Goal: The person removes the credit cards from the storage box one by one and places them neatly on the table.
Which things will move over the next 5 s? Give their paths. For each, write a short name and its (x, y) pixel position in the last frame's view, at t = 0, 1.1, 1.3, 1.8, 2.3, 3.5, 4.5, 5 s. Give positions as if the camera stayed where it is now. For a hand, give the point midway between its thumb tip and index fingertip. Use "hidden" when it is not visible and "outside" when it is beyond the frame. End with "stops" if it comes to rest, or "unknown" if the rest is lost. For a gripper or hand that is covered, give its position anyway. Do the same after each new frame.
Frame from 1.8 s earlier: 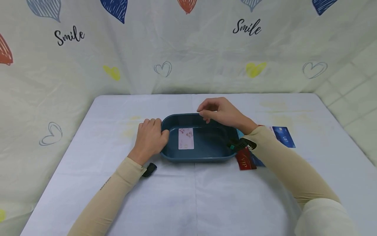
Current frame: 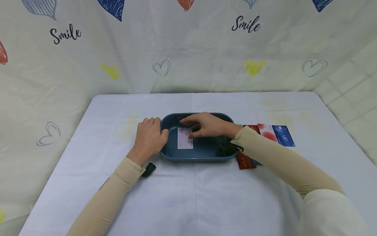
pale pink floral card: (185, 138) (185, 141) (185, 141) (186, 142) (187, 143) (190, 145) (186, 144) (187, 142)
right hand: (189, 130) (191, 137) (191, 138) (190, 138) (191, 138) (192, 142) (190, 136) (192, 134)

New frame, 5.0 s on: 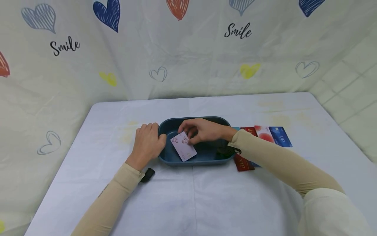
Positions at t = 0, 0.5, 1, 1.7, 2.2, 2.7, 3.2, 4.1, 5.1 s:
pale pink floral card: (184, 146) (183, 143) (184, 141) (188, 138) (194, 136) (201, 135) (212, 134) (239, 128) (265, 140)
right hand: (188, 138) (188, 136) (189, 133) (193, 130) (200, 128) (208, 127) (219, 126) (248, 121) (275, 133)

